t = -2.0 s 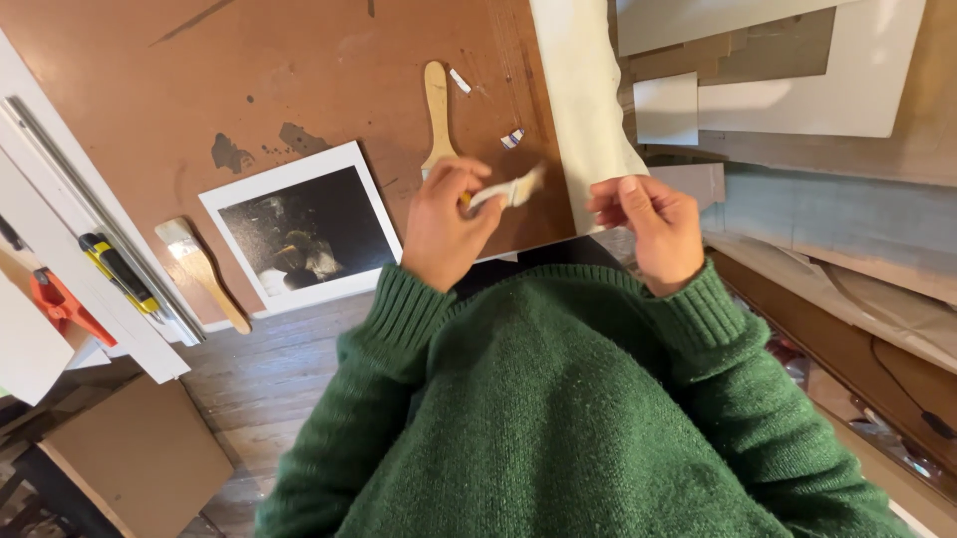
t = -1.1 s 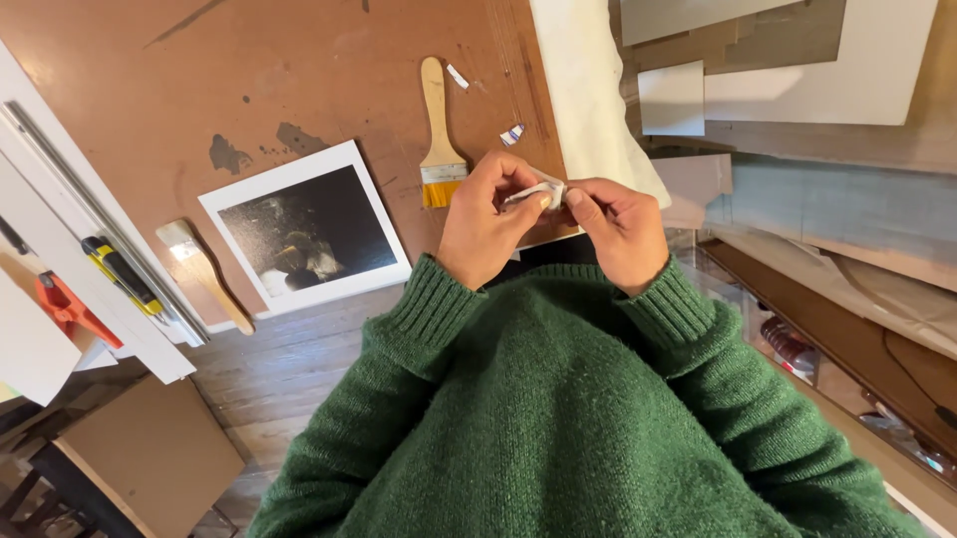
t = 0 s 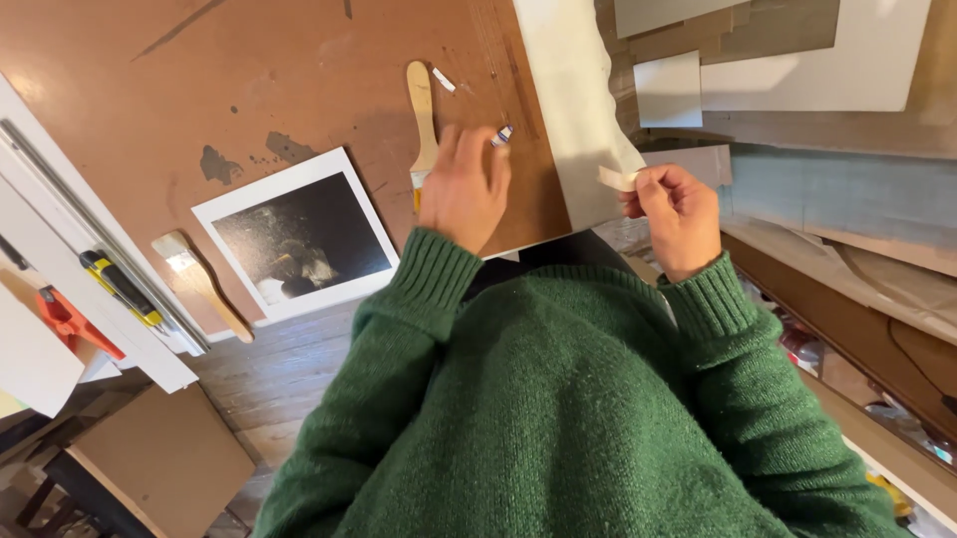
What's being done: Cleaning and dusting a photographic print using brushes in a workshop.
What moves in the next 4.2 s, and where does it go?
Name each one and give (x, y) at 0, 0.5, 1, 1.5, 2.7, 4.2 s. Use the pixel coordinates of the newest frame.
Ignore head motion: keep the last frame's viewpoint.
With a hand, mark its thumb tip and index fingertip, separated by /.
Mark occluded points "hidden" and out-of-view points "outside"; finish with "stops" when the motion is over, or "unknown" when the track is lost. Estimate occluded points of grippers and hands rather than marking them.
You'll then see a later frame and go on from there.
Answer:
beige adhesive bandage: (618, 179) (609, 185) (608, 187) (608, 191) (221, 328) (459, 315)
small white paper strip: (443, 79) (443, 79) (480, 120) (513, 156) hidden hidden
left hand: (491, 151)/(488, 142) (446, 97)/(439, 95) (447, 92)/(456, 79) (498, 153)/(499, 150) outside (447, 332)/(454, 327)
right hand: (645, 178)/(633, 186) (635, 185)/(625, 193) (637, 189)/(625, 196) (637, 191)/(626, 196) (224, 330)/(232, 326) (597, 289)/(605, 267)

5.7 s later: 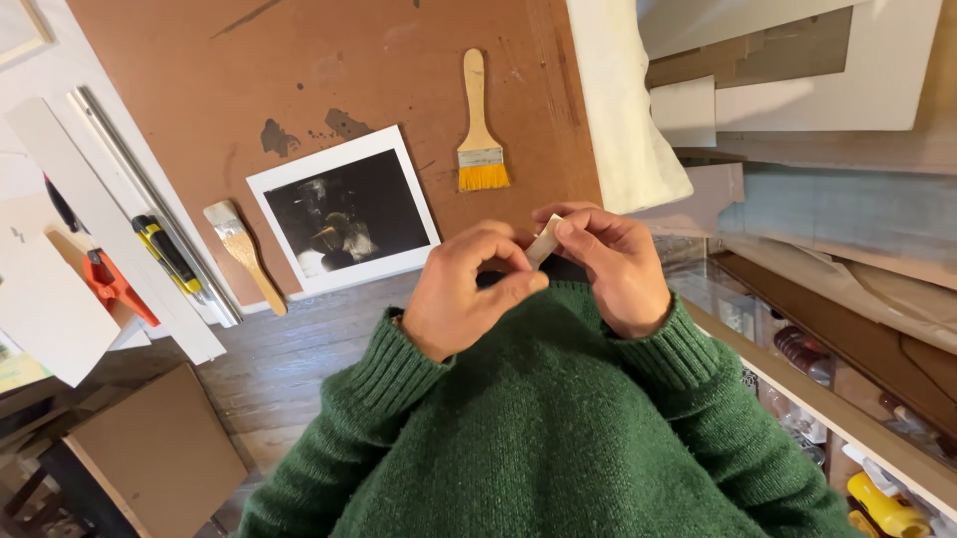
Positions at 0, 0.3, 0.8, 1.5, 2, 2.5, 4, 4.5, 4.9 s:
beige adhesive bandage: (543, 242) (546, 240) (535, 240) (530, 269) (538, 282) (542, 271) (550, 280) (585, 256) (581, 266)
left hand: (535, 278)/(520, 265) (534, 268)/(521, 251) (526, 268)/(519, 247) (515, 276)/(520, 247) (516, 295)/(532, 267) (536, 281)/(544, 257) (525, 282)/(541, 241) (540, 277)/(553, 251) (560, 280)/(552, 272)
right hand: (569, 229)/(556, 239) (564, 230)/(555, 225) (559, 256)/(554, 238) (556, 275)/(547, 264) (565, 269)/(563, 259) (626, 260)/(608, 225) (573, 279)/(580, 275) (596, 255)/(605, 220) (595, 260)/(602, 232)

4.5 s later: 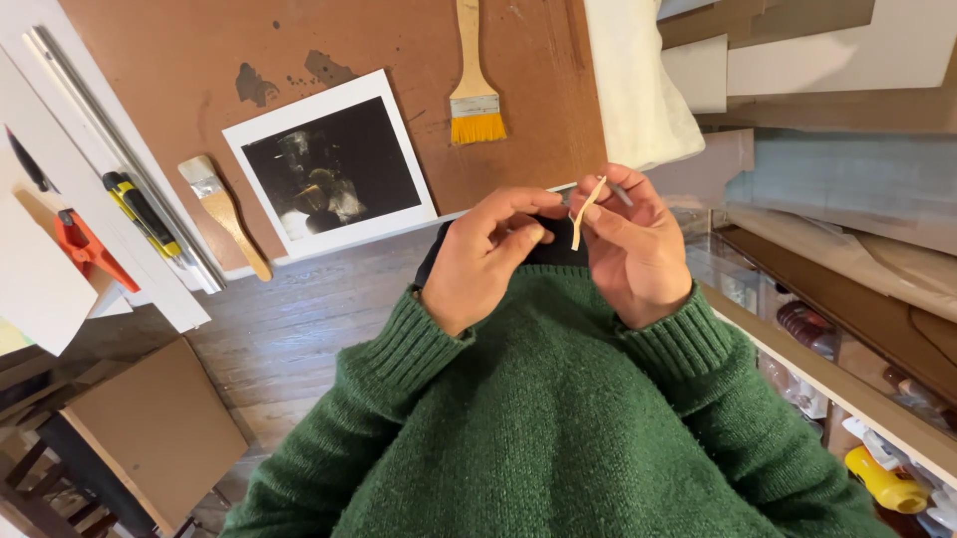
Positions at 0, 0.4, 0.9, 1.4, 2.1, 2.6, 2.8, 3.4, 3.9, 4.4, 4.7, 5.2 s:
beige adhesive bandage: (585, 211) (580, 221) (601, 254) (620, 295) (495, 359) (346, 413) (310, 415) (271, 413) (276, 398) (254, 394) (252, 400) (258, 404)
small white bandage backing tab: hidden hidden (515, 257) (507, 280) (491, 323) (299, 390) (261, 405) (231, 395) (213, 374) (215, 375) (212, 379) (219, 387)
left hand: (536, 232)/(549, 203) (556, 235)/(548, 225) (483, 263)/(494, 256) (607, 297)/(625, 279) (466, 367)/(492, 329) (314, 417)/(291, 398) (276, 424)/(253, 408) (245, 417)/(229, 402) (220, 390)/(209, 383) (228, 396)/(209, 378) (227, 402)/(211, 381) (227, 400)/(212, 393)
right hand: (597, 210)/(607, 172) (595, 216)/(603, 185) (603, 254)/(594, 162) (627, 288)/(582, 190) (510, 363)/(462, 254) (361, 412)/(335, 308) (326, 424)/(307, 321) (275, 418)/(271, 322) (259, 415)/(257, 316) (257, 400)/(259, 310) (251, 405)/(256, 314) (260, 408)/(262, 315)

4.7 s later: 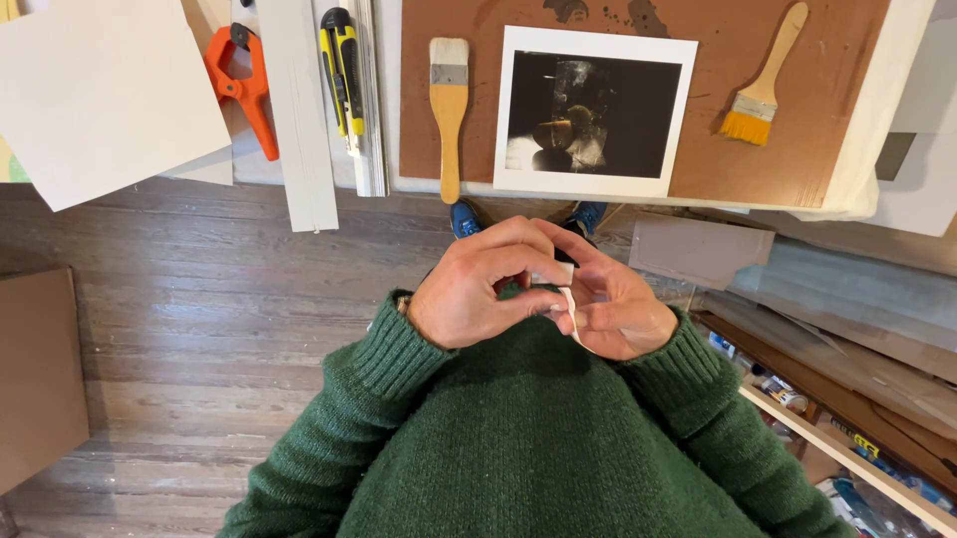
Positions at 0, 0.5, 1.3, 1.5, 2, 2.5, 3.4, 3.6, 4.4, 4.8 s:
beige adhesive bandage: (573, 315) (571, 322) (569, 300) (552, 272) (561, 251) (590, 280) (609, 304) (604, 300) (605, 289) (615, 289)
left hand: (557, 308)/(562, 276) (553, 306)/(551, 292) (401, 274)/(408, 261) (421, 280)/(413, 267) (556, 285)/(534, 227) (565, 299)/(561, 262) (593, 317)/(582, 297) (584, 313)/(589, 299) (594, 320)/(599, 282) (610, 337)/(613, 309)
right hand: (587, 318)/(536, 229) (579, 328)/(537, 233) (575, 310)/(549, 221) (563, 279)/(592, 201) (568, 267)/(596, 209) (597, 297)/(603, 234) (614, 318)/(602, 228) (606, 314)/(594, 231) (609, 305)/(680, 241) (621, 297)/(690, 267)

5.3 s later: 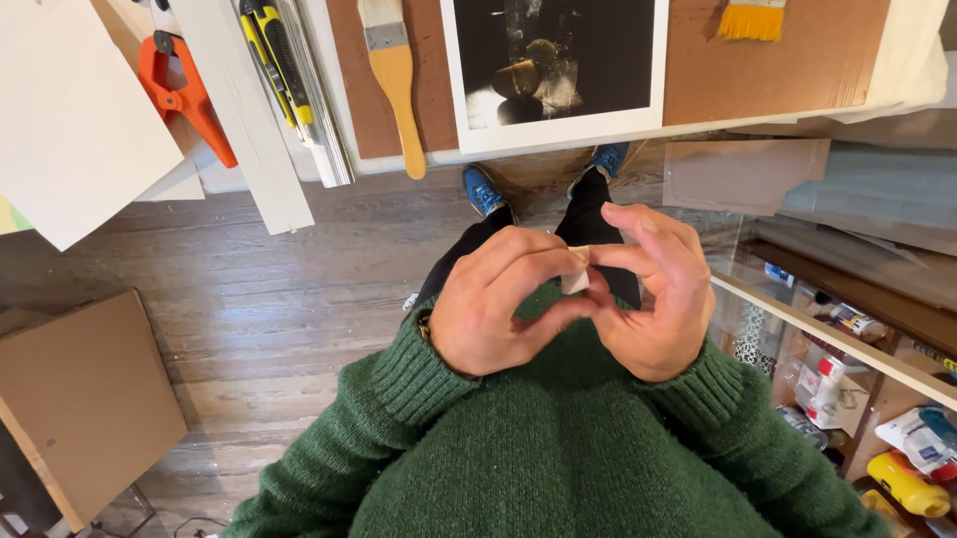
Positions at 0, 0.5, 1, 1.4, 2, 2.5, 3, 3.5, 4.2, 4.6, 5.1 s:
beige adhesive bandage: (577, 266) (570, 253) (550, 255) (517, 249) (514, 260) (504, 258) (517, 242) (515, 246) (514, 245) (517, 270) (515, 278)
left hand: (587, 308)/(574, 262) (556, 273)/(562, 264) (532, 249)/(533, 253) (491, 231)/(492, 236) (437, 272)/(416, 247) (433, 255)/(427, 250) (425, 268)/(401, 224) (503, 266)/(505, 248) (507, 232)/(502, 234) (521, 247)/(523, 255) (518, 253)/(520, 267)
right hand: (591, 264)/(649, 217) (585, 265)/(618, 213) (571, 255)/(608, 214) (540, 254)/(564, 207) (531, 269)/(559, 178) (521, 262)/(537, 180) (532, 250)/(562, 159) (536, 261)/(561, 172) (548, 264)/(580, 194) (536, 299)/(561, 261) (547, 311)/(522, 342)

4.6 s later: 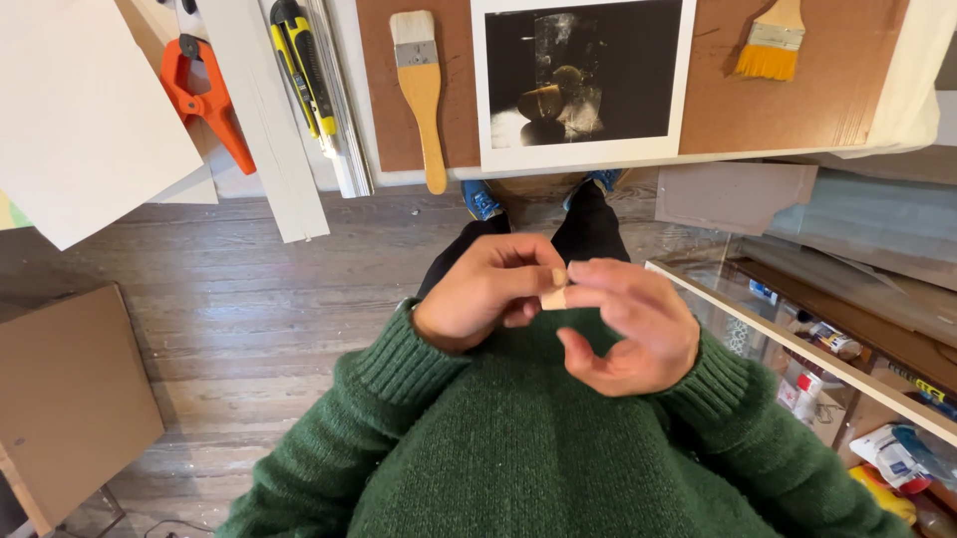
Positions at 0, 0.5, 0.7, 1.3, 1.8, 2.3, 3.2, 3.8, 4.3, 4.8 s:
beige adhesive bandage: (553, 296) (551, 304) (563, 289) (600, 249) outside hidden hidden hidden hidden hidden
left hand: (555, 273)/(555, 280) (551, 278)/(553, 292) (548, 278)/(554, 283) (573, 270)/(564, 299) (616, 209)/(614, 267) (778, 164)/(777, 201) outside outside outside outside
right hand: (568, 324)/(611, 295) (585, 338)/(565, 370) (595, 330)/(577, 364) (614, 305)/(611, 294) outside outside outside outside outside outside/(884, 76)

